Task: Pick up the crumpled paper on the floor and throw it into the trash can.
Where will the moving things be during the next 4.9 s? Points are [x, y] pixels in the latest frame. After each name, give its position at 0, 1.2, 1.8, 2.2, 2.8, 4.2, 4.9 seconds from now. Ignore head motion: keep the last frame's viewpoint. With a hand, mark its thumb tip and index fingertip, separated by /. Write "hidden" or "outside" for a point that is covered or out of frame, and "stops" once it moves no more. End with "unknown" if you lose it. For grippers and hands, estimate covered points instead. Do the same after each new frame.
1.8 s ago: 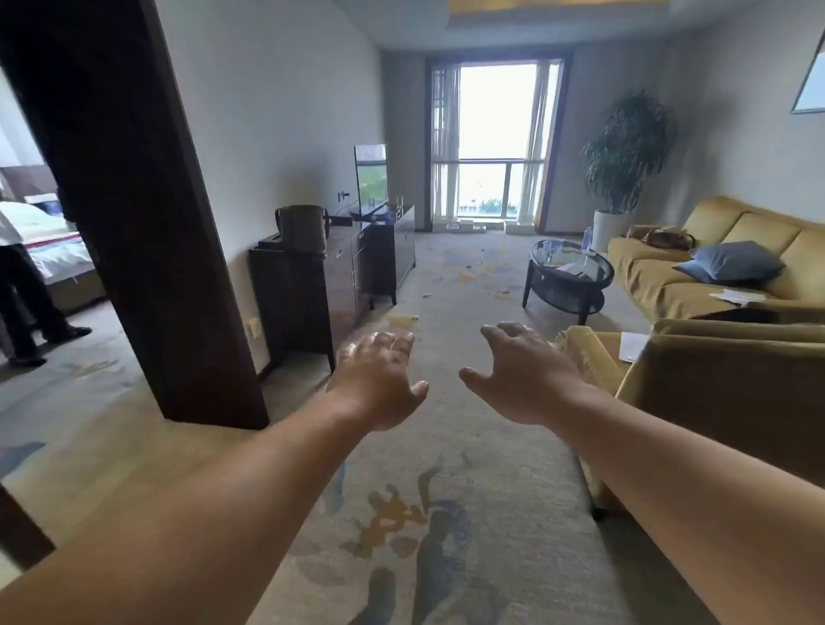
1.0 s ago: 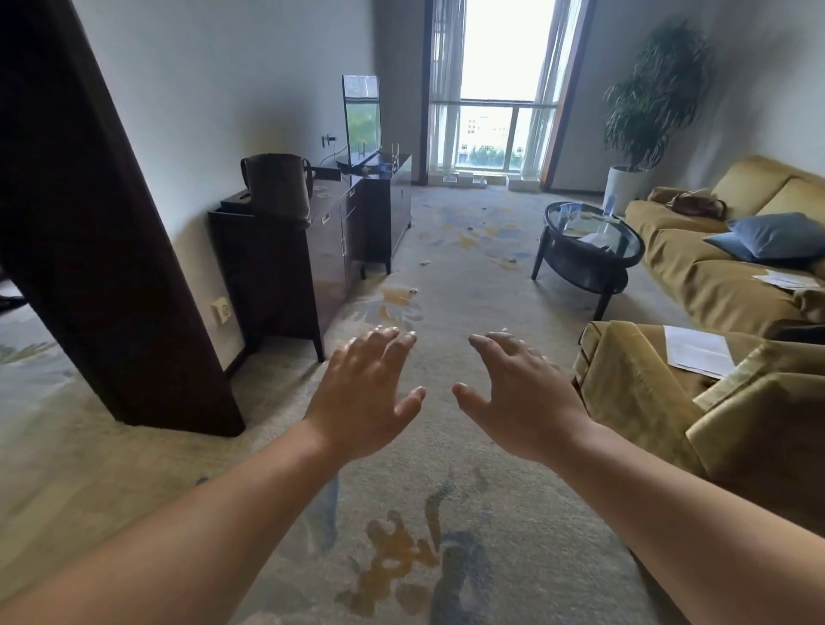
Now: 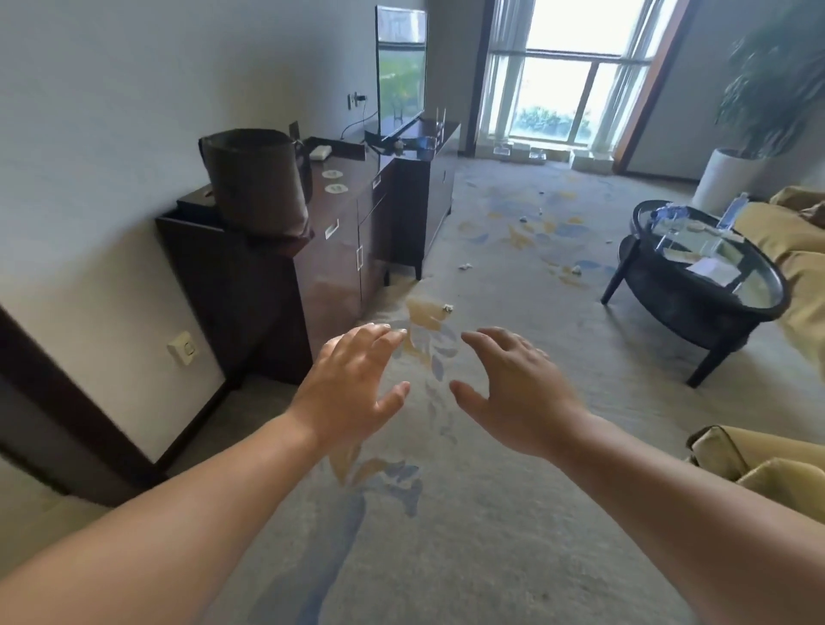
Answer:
left hand: [407, 380]/[402, 327] [392, 245]/[391, 233] [391, 302]/[387, 291] [369, 398]/[366, 387] [372, 395]/[372, 397] [533, 269]/[538, 273] [533, 330]/[537, 332]
right hand: [450, 378]/[461, 325] [402, 236]/[411, 229] [402, 291]/[407, 286] [387, 372]/[390, 367] [391, 382]/[395, 377] [558, 284]/[567, 285] [555, 375]/[561, 372]

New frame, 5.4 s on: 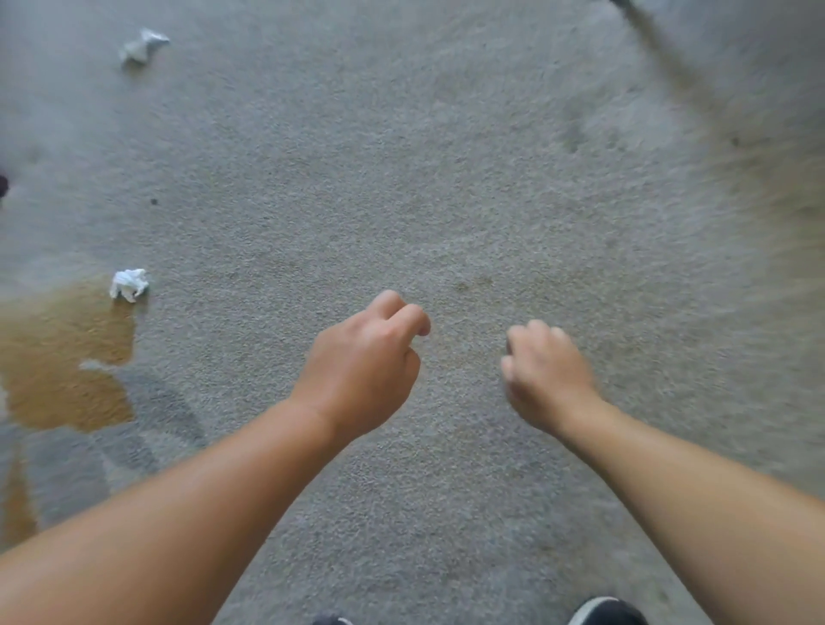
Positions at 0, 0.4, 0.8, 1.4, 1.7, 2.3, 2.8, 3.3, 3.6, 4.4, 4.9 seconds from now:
crumpled white paper ball: [129, 285] [129, 285] [129, 285] outside outside hidden hidden hidden hidden hidden hidden
twisted white paper scrap: [143, 48] [143, 48] [143, 48] [143, 48] [143, 48] [143, 48] [143, 48] outside outside hidden hidden
left hand: [403, 334]/[425, 321] [108, 257]/[153, 226] [43, 262]/[66, 235] [77, 239]/[78, 244] outside outside outside outside outside outside outside
right hand: [508, 348]/[516, 358] [359, 176]/[350, 173] [156, 180]/[146, 168] [113, 157]/[112, 153] outside outside outside outside outside outside outside

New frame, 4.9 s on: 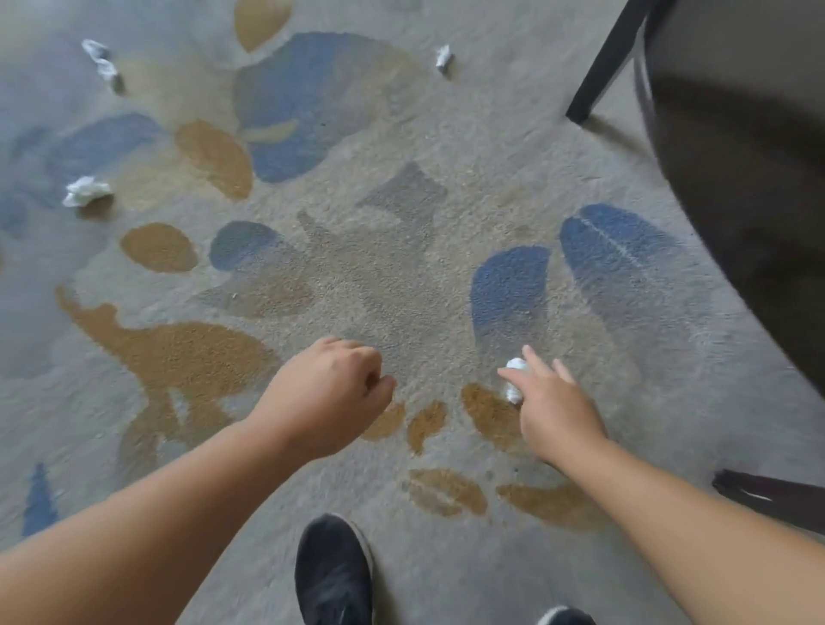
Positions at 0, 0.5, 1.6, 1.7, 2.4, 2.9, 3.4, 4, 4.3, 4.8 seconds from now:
crumpled white paper ball: [516, 378] [502, 387] hidden hidden hidden hidden hidden hidden hidden hidden
left hand: [394, 364]/[365, 383] [398, 333]/[373, 349] outside outside outside outside outside outside outside outside
right hand: [545, 407]/[497, 366] [509, 373]/[508, 373] outside outside outside [448, 40]/[437, 47] outside outside outside outside

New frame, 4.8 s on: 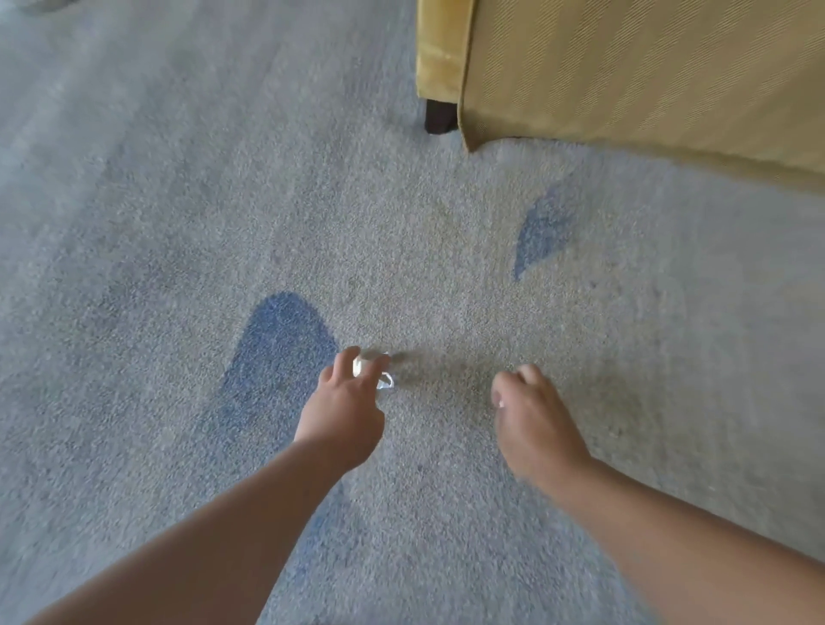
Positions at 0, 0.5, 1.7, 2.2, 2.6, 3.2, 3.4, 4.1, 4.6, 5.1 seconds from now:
crumpled white paper ball: [496, 403] [467, 386] hidden hidden hidden hidden hidden hidden hidden hidden
left hand: [362, 404]/[388, 350] [330, 410]/[339, 407] unknown
right hand: [514, 402]/[504, 409] [470, 381]/[469, 388] unknown

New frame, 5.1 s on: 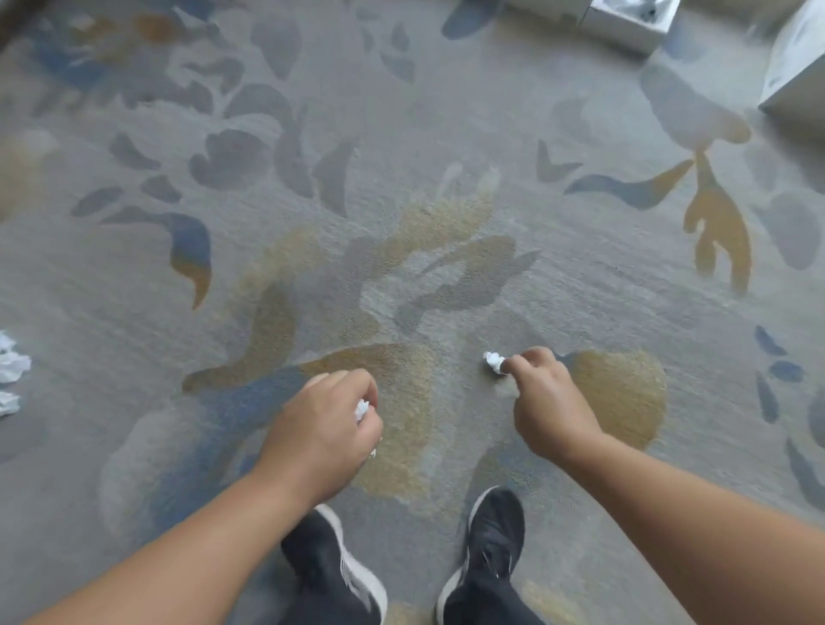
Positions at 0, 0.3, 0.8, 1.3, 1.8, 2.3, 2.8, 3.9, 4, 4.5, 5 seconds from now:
crumpled white paper wad: [362, 410] [368, 341] [334, 323] outside outside outside hidden hidden hidden hidden hidden
large crumpled white tissue: [8, 403] [8, 403] [8, 403] [8, 403] [8, 403] [8, 403] [8, 403] [2, 397] outside outside outside
large crumpled white tissue: [10, 360] [10, 360] [10, 360] [10, 360] [10, 360] [10, 360] [10, 360] outside outside outside outside
left hand: [365, 399]/[369, 401] [370, 345]/[369, 347] [339, 325]/[340, 328] [18, 384]/[37, 384] outside outside outside outside outside outside outside
right hand: [537, 392]/[504, 364] [506, 381]/[486, 359] [437, 317]/[437, 317] [171, 285]/[169, 296] outside outside outside outside outside outside outside

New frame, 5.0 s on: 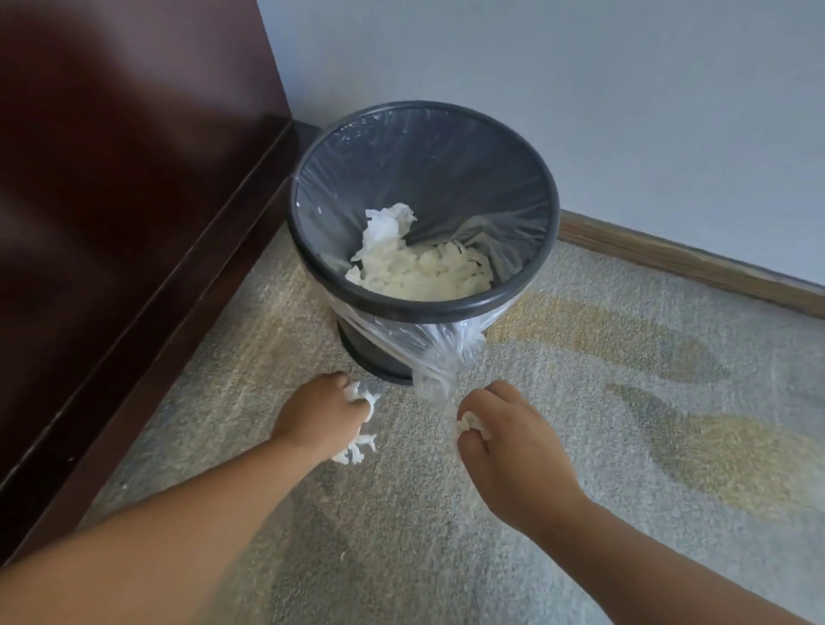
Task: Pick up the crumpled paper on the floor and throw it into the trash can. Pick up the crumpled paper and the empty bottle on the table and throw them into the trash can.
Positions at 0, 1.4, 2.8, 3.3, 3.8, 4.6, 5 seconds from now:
left hand: [353, 398]/[344, 407] [466, 112]/[446, 108] unknown
right hand: [463, 422]/[457, 429] [531, 31]/[521, 10] unknown

